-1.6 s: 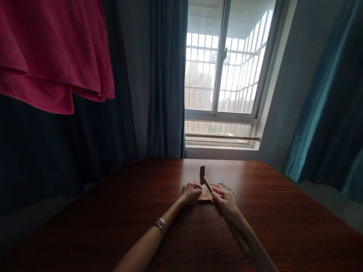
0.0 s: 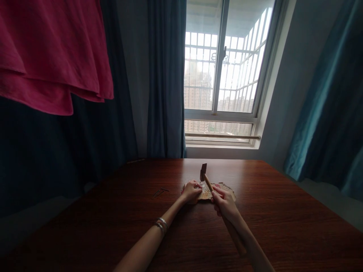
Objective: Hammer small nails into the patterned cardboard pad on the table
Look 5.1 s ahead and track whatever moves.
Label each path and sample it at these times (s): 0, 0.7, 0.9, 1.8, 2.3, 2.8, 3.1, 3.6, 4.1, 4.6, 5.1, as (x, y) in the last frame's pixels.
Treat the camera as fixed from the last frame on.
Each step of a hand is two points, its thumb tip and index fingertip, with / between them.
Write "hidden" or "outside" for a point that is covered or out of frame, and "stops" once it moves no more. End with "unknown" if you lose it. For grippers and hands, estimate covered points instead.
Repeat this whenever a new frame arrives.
wooden-handled hammer: (217, 200) (219, 201) (223, 200) (246, 202) (246, 205) stops
left hand: (202, 189)/(201, 189) (201, 189)/(202, 189) (201, 189)/(202, 189) (198, 191)/(198, 187) (194, 202)/(194, 184) (194, 203)/(195, 185) (187, 188)/(186, 180) (152, 193)/(152, 193) (154, 194)/(154, 196) (152, 192)/(153, 194) (195, 198)/(194, 200)
right hand: (211, 191)/(209, 185) (214, 192)/(212, 187) (218, 192)/(217, 185) (244, 200)/(244, 192) (244, 202)/(245, 198) (243, 202)/(245, 203) (243, 202)/(245, 203) (249, 200)/(247, 200) (251, 202)/(248, 201) (251, 201)/(248, 198) (201, 201)/(198, 202)

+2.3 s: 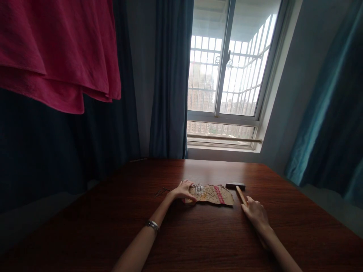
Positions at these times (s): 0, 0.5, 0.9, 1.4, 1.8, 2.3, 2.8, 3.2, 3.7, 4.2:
small dark nail: hidden hidden hidden hidden hidden hidden (196, 195) (200, 201) (203, 186) (203, 188)
left hand: (196, 202)/(195, 185) (196, 204)/(196, 186) (188, 188)/(187, 181) (154, 191)/(155, 192) (156, 193)/(156, 195) (155, 191)/(155, 193) (196, 198)/(196, 200) (202, 204)/(201, 205) (196, 195)/(197, 184) (200, 193)/(199, 188)
right hand: (245, 204)/(246, 200) (244, 204)/(246, 206) (244, 205)/(246, 205) (250, 202)/(247, 202) (251, 204)/(249, 204) (252, 203)/(248, 201) (203, 201)/(199, 202) (200, 201)/(199, 202) (205, 183)/(203, 184) (205, 186)/(202, 187)

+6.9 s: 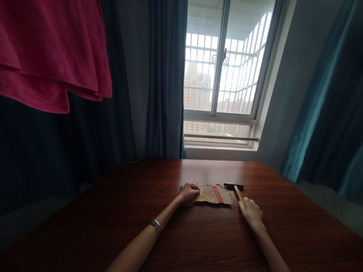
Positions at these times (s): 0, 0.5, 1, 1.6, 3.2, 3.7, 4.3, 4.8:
wooden-handled hammer: (246, 209) (236, 200) (220, 199) (218, 201) stops
right hand: (241, 201)/(243, 204) (226, 187)/(227, 191) (211, 188)/(213, 190) (210, 188)/(210, 190) stops

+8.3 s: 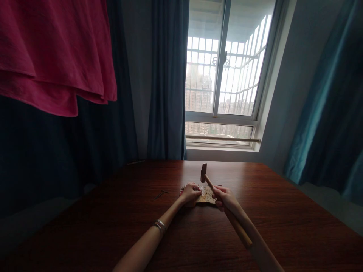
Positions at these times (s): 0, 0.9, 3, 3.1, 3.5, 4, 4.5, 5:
wooden-handled hammer: (220, 199) (220, 202) (234, 203) (238, 203) (251, 206) (251, 210) (252, 212) (252, 213)
left hand: (201, 192)/(200, 192) (201, 192)/(200, 192) (201, 192)/(200, 192) (201, 193)/(200, 191) (203, 192)/(200, 183) (187, 175)/(191, 176) (184, 176)/(189, 178) (177, 175)/(180, 176)
right hand: (212, 188)/(210, 189) (212, 189)/(210, 189) (226, 193)/(225, 188) (231, 194)/(231, 190) (249, 203)/(248, 196) (250, 207)/(249, 200) (249, 207)/(247, 203) (238, 205)/(234, 195)

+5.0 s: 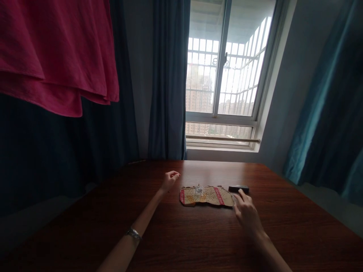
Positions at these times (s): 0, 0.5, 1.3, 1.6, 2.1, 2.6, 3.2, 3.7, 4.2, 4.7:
small dark nail: hidden hidden hidden (180, 192) (204, 204) (209, 194) (204, 189) (203, 192) stops
left hand: (178, 174)/(180, 176) (154, 197)/(154, 195) (155, 195)/(156, 192) (179, 194)/(178, 195) (204, 208)/(203, 211) (196, 198)/(194, 194) (197, 195)/(199, 189) (199, 195)/(198, 193) (200, 195)/(201, 192) (202, 193)/(201, 193)
right hand: (238, 204)/(234, 195) (228, 194)/(223, 192) (227, 197)/(222, 195) (217, 202)/(213, 201) (206, 207)/(203, 209) (209, 194)/(208, 196) (205, 187)/(203, 190) stops

